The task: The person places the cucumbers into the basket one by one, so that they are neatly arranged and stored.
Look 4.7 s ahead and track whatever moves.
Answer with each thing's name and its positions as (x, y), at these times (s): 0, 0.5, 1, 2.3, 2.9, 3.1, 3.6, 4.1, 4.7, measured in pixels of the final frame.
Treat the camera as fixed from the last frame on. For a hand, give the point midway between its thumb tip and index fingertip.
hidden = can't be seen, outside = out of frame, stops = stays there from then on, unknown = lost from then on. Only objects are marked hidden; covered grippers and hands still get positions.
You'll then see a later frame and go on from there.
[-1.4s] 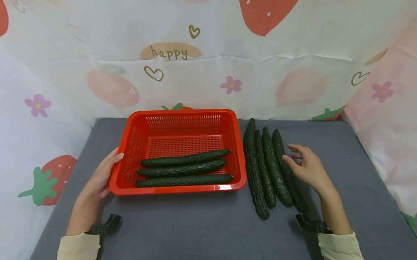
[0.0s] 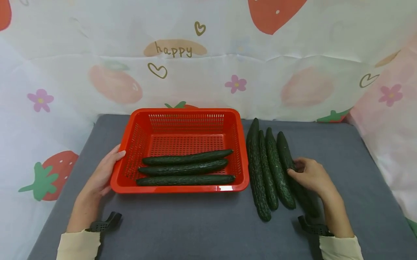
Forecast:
thick dark green cucumber: (294, 174) (295, 174) (295, 174) (298, 171) (291, 162) (283, 161) (270, 150) (256, 140) (234, 135)
right hand: (282, 163) (281, 164) (282, 164) (286, 160) (280, 154) (274, 155) (263, 149) (253, 142) (233, 138)

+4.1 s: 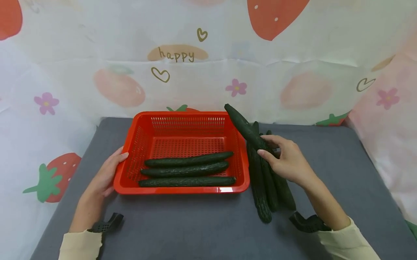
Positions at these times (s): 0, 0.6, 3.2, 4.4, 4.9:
thick dark green cucumber: (257, 142) (234, 137) (188, 151) stops
right hand: (254, 144) (234, 141) (191, 136) (209, 138) (223, 136)

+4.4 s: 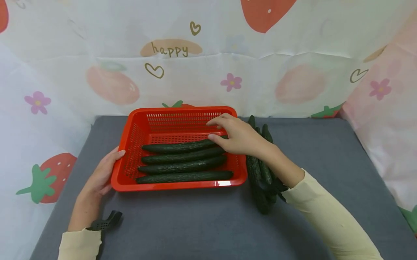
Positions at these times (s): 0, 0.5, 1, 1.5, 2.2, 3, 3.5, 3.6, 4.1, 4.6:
right hand: (206, 133) (220, 130) (233, 132) (248, 134) (264, 141) (267, 152) (267, 154) stops

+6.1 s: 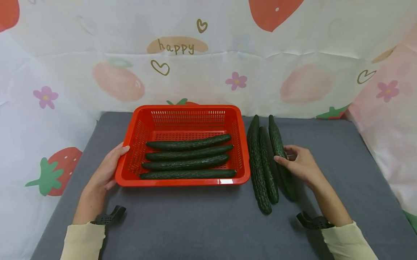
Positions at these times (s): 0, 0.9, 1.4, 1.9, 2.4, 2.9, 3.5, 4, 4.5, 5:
curved dark green cucumber: (281, 157) (274, 147) (264, 138) (250, 130) (225, 121) (200, 117) (195, 133) stops
right hand: (272, 150) (265, 142) (258, 138) (247, 131) (227, 125) (205, 122) (194, 115) (207, 124) (219, 126) (238, 127)

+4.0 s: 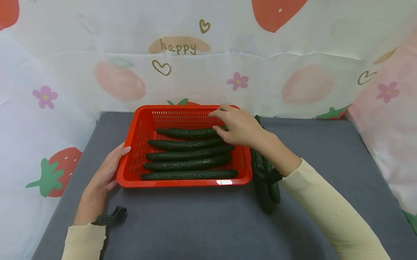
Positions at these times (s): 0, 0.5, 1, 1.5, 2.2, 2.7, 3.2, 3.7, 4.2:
right hand: (209, 124) (221, 127) (240, 127) (250, 135) (260, 145) (260, 152) stops

